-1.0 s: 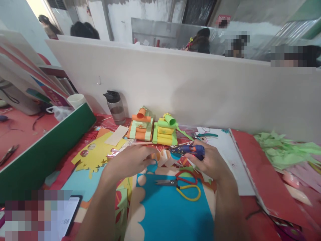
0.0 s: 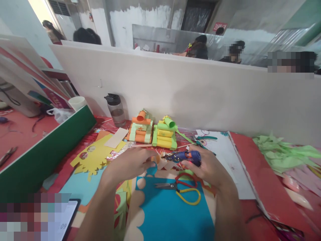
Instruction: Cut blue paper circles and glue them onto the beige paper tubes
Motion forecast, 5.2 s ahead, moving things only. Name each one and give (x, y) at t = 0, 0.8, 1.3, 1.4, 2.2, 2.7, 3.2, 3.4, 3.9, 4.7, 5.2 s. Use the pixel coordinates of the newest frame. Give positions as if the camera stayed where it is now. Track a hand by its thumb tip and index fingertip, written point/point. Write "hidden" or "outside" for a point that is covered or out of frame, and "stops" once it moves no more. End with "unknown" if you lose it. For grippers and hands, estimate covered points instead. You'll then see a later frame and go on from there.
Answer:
blue hot glue gun: (187, 157) (197, 160) (198, 158) (197, 157) (192, 155) (209, 168) (211, 147) (212, 146) (204, 157) (210, 157) (210, 157)
blue paper circle: (152, 171) (152, 170) (152, 170) (152, 170) (152, 171) (152, 171) (153, 168) (155, 165) (159, 157) (167, 157) (167, 158)
left hand: (153, 162)/(158, 162) (154, 162)/(155, 165) (153, 162)/(160, 159) (153, 163)/(160, 159) (153, 162)/(157, 164) (153, 162)/(156, 165) (153, 160)/(158, 164) (155, 158)/(157, 162) (158, 150)/(157, 155) (166, 151)/(165, 154) (164, 151)/(165, 149)
right hand: (181, 159)/(188, 159) (192, 162)/(200, 164) (192, 161)/(198, 161) (191, 160)/(198, 161) (185, 158)/(196, 160) (207, 176)/(205, 173) (212, 156)/(212, 153) (212, 155)/(217, 157) (205, 166)/(211, 168) (174, 167)/(169, 148) (174, 166)/(169, 149)

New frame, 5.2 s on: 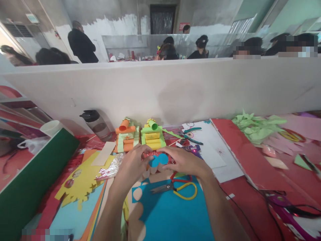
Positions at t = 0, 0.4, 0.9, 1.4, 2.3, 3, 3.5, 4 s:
row of beige paper tubes: (153, 168) (153, 168) (156, 167) (157, 168) (158, 171) (154, 174) (156, 174) (149, 173)
left hand: (150, 155)/(151, 153) (150, 162)/(158, 158) (152, 170)/(158, 170) (150, 169)/(155, 168) (152, 171)/(160, 169) (149, 170)/(155, 165) (154, 177)/(154, 179) (143, 155)/(144, 151)
right hand: (162, 168)/(156, 152) (163, 167)/(156, 150) (164, 166)/(156, 152) (162, 168)/(159, 157) (163, 167)/(159, 157) (163, 167)/(158, 156) (162, 168)/(157, 156) (162, 167)/(160, 158)

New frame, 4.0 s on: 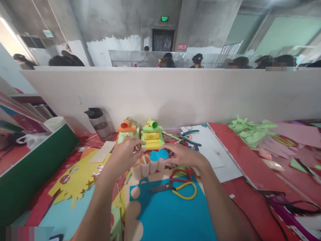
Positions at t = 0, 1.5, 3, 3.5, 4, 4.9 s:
row of beige paper tubes: (149, 165) (150, 165) (149, 166) (149, 166) (149, 166) (157, 158)
blue paper circle: (154, 156) (155, 156) (154, 157) (154, 157) (155, 157) (165, 148)
left hand: (144, 147)/(145, 146) (145, 151)/(146, 155) (124, 146)/(128, 145) (126, 147)/(133, 138) (123, 144)/(126, 146) (121, 145)/(126, 147)
right hand: (162, 161)/(160, 154) (162, 161)/(159, 153) (164, 161)/(159, 152) (164, 161)/(159, 150) (164, 162)/(158, 150) (172, 153)/(169, 146)

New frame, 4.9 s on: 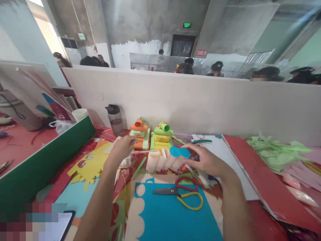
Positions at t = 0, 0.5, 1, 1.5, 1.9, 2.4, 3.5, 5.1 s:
row of beige paper tubes: (167, 160) (179, 147) (181, 156) (183, 157) (184, 155) (175, 158) (174, 156) (160, 163)
blue paper circle: (175, 152) (190, 138) (189, 146) (190, 146) (192, 145) (181, 146) (182, 145) (166, 154)
blue paper circle: hidden (154, 165) (155, 165) (153, 161) (140, 150) (126, 152) (131, 159) (136, 162)
blue paper circle: hidden hidden hidden hidden hidden hidden (130, 166) (138, 170)
left hand: (133, 142)/(137, 145) (136, 148)/(137, 149) (153, 169)/(154, 163) (149, 162)/(152, 160) (138, 148)/(135, 152) (124, 153)/(124, 153) (126, 161)/(125, 162) (130, 166)/(134, 164)
right hand: (182, 159)/(179, 151) (196, 150)/(195, 143) (198, 158)/(195, 151) (198, 156)/(195, 149) (200, 155)/(197, 149) (190, 157)/(188, 150) (189, 155)/(187, 148) (175, 163)/(171, 153)

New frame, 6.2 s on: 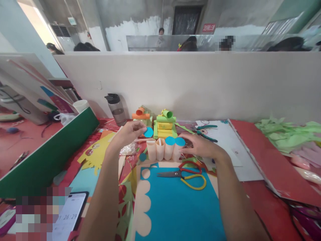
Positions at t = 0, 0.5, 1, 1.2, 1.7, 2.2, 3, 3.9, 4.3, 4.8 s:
row of beige paper tubes: (165, 149) (166, 140) (164, 148) (163, 152) (165, 158) stops
blue paper circle: (170, 141) (170, 135) (169, 137) (168, 142) (170, 152) (170, 152) (170, 152) (171, 150) (172, 153) (172, 153)
blue paper circle: (148, 133) (141, 154) (142, 125) (147, 129) (156, 139) (155, 144) (150, 153) (143, 157) (148, 146) (156, 139)
left hand: (147, 128)/(145, 131) (137, 151)/(141, 150) (142, 124)/(139, 128) (148, 127)/(146, 130) (158, 134)/(154, 137) (157, 139)/(152, 142) (154, 148)/(146, 149) (139, 159)/(138, 155) (146, 145)/(145, 146) (156, 135)/(154, 137)
right hand: (179, 150)/(175, 139) (178, 142)/(177, 134) (178, 147)/(175, 139) (177, 154)/(172, 142) (186, 156)/(178, 142) (191, 157)/(183, 143) (185, 159)/(179, 144) (180, 161)/(174, 147) (186, 163)/(177, 147) (200, 152)/(204, 150)

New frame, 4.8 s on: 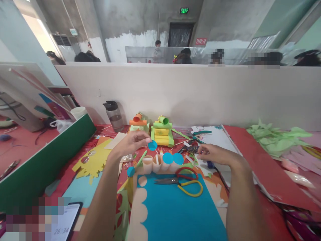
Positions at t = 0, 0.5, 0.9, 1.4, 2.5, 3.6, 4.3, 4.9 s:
blue hot glue gun: (197, 150) (201, 150) (203, 145) (214, 124) (179, 146) (177, 146) (181, 144) (184, 145)
blue paper circle: (152, 145) (153, 148) (152, 148) (151, 146) (149, 150) (149, 154) (149, 154) (144, 152)
left hand: (152, 141)/(150, 143) (155, 144)/(151, 146) (153, 145)/(149, 146) (152, 142)/(146, 145) (151, 146)/(145, 149) (151, 150)/(147, 151) (151, 149)/(146, 151) (148, 147)/(147, 152)
right hand: (196, 157)/(199, 155) (197, 155)/(208, 158) (202, 150)/(212, 157) (218, 133)/(218, 131) (174, 152)/(181, 154) (171, 149)/(183, 152) (175, 147)/(186, 151) (178, 149)/(187, 152)

